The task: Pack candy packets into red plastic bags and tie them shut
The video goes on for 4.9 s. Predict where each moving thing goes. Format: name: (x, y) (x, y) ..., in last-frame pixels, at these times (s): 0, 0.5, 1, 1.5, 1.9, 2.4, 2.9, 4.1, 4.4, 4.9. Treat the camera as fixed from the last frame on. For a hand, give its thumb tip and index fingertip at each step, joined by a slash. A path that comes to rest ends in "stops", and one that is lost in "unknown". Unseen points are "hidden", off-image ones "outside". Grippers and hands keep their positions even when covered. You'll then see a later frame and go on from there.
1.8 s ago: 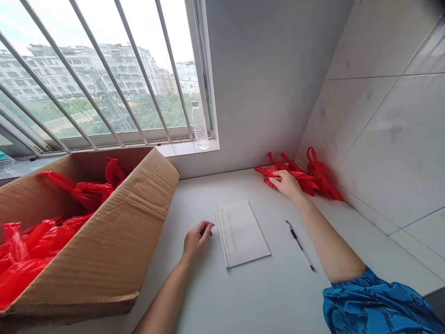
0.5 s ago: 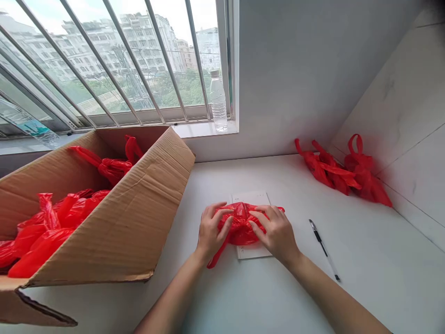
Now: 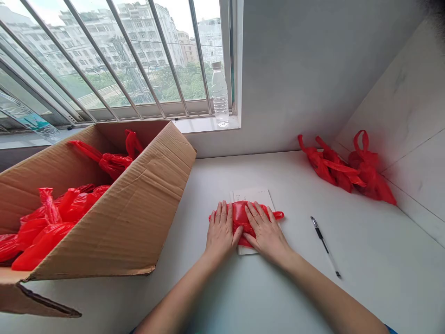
red plastic bag of candy: (241, 219) (236, 223) (243, 220) (244, 218) (244, 218) (247, 212) (247, 222) (246, 220) (246, 222) (245, 224)
left hand: (239, 226)/(232, 204) (223, 212)/(220, 200) (238, 232)/(240, 219) (227, 208)/(235, 213) (220, 206)/(240, 212) (224, 214)/(228, 203) (220, 225)/(230, 211) (240, 232)/(241, 226) (238, 230)/(241, 230) (236, 221)/(239, 223)
right hand: (244, 231)/(244, 207) (247, 232)/(245, 208) (261, 234)/(255, 223) (265, 218)/(257, 205) (265, 209)/(259, 212) (266, 208)/(261, 208) (278, 208)/(272, 202) (259, 228)/(254, 217) (259, 225)/(257, 226) (256, 222)/(252, 226)

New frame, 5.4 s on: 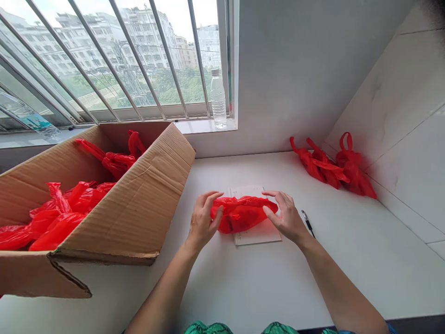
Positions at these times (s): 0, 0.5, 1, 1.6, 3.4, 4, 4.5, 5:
red plastic bag of candy: (242, 213) (244, 205) (238, 213) (245, 215) (248, 220) (250, 217) (245, 208) (246, 208)
left hand: (223, 206)/(224, 194) (213, 188)/(216, 182) (213, 208)/(234, 215) (216, 226)/(237, 230) (229, 229)/(226, 217) (226, 229)/(228, 192) (218, 204)/(219, 179) (229, 199)/(228, 200)
right hand: (265, 207)/(262, 196) (281, 190)/(281, 186) (242, 209)/(247, 223) (259, 210)/(260, 214) unknown

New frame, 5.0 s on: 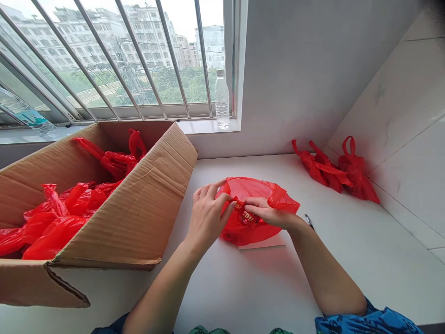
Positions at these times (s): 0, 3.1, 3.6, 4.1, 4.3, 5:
red candy packet with white dots: hidden hidden hidden hidden (252, 217) (240, 210)
left hand: (234, 202)/(232, 203) (221, 218)/(227, 193) (221, 218)/(229, 197) (219, 219)/(230, 202) (215, 216)/(231, 205) (231, 209)/(223, 220)
right hand: (244, 206)/(247, 216) (258, 208)/(250, 210) unknown

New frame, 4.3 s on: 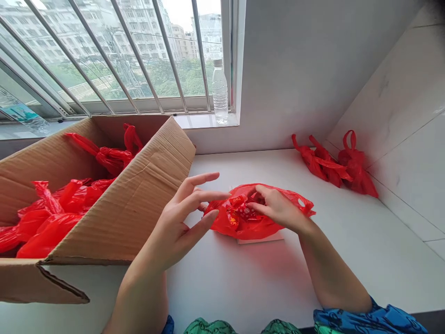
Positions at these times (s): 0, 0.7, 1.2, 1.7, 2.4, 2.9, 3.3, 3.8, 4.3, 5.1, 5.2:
red plastic bag of candy: (250, 213) (255, 216) (255, 215) (256, 215) (253, 214) (255, 215) (253, 215) (255, 220) (256, 220) stops
red candy packet with white dots: (250, 212) (238, 206) (238, 207) (235, 206) (255, 210) hidden hidden hidden hidden hidden hidden
dark red candy packet marked 520: hidden hidden hidden hidden hidden hidden (246, 207) (244, 210) (243, 212) (245, 194) (246, 198)
left hand: (213, 213)/(229, 201) (230, 205)/(221, 217) (232, 204)/(223, 217) (236, 211)/(224, 224) (227, 208)/(231, 207) (228, 207)/(231, 208) (227, 206)/(231, 207) (234, 206)/(232, 213) (236, 206)/(231, 215) stops
right hand: (249, 203)/(248, 203) (246, 196)/(244, 202) (243, 198)/(248, 209) (241, 201)/(241, 210) (271, 210)/(271, 216) unknown

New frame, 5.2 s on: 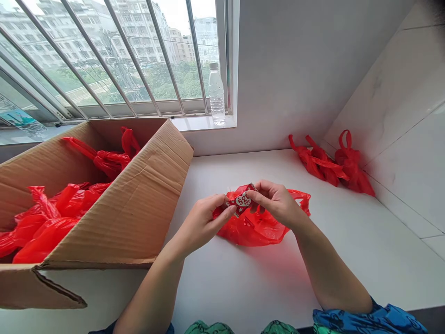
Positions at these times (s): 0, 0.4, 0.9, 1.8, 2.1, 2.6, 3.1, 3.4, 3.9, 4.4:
red plastic bag of candy: (255, 222) (249, 218) (252, 214) (252, 218) (241, 222) (247, 233) (241, 220) (240, 222) (243, 225) (237, 214)
dark red candy packet marked 520: (242, 199) (260, 208) hidden hidden hidden hidden hidden hidden hidden hidden
left hand: (234, 206)/(226, 218) (224, 203)/(221, 209) (213, 213)/(216, 188) (218, 172)/(213, 156) (211, 262)/(179, 190) (256, 213)/(249, 221) (234, 195)/(239, 188) (233, 189)/(247, 189) (233, 191)/(236, 188) (201, 182)/(193, 179)
right hand: (249, 192)/(249, 200) (262, 201)/(263, 212) (305, 204)/(313, 191) (271, 175)/(268, 158) (260, 196)/(260, 165) (245, 209)/(238, 190) (245, 203)/(242, 210) (249, 200)/(245, 199) (250, 206)/(262, 209) (284, 224)/(293, 227)

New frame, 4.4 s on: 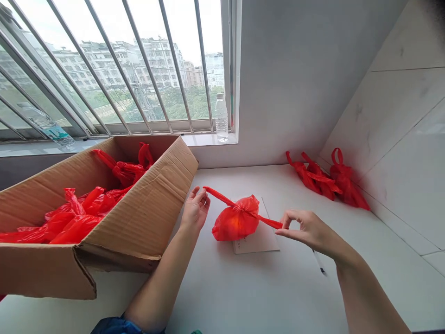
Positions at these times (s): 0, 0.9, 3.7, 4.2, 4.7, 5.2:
red plastic bag of candy: (305, 177) (305, 177) (305, 177) (305, 177) (305, 177) (296, 169)
left hand: (205, 190)/(199, 187) (239, 216)/(239, 204) unknown
right hand: (278, 229)/(288, 234) (239, 224)/(238, 202) (271, 218)/(268, 232) (273, 221)/(270, 235) (291, 190)/(291, 185) (296, 171)/(297, 163)

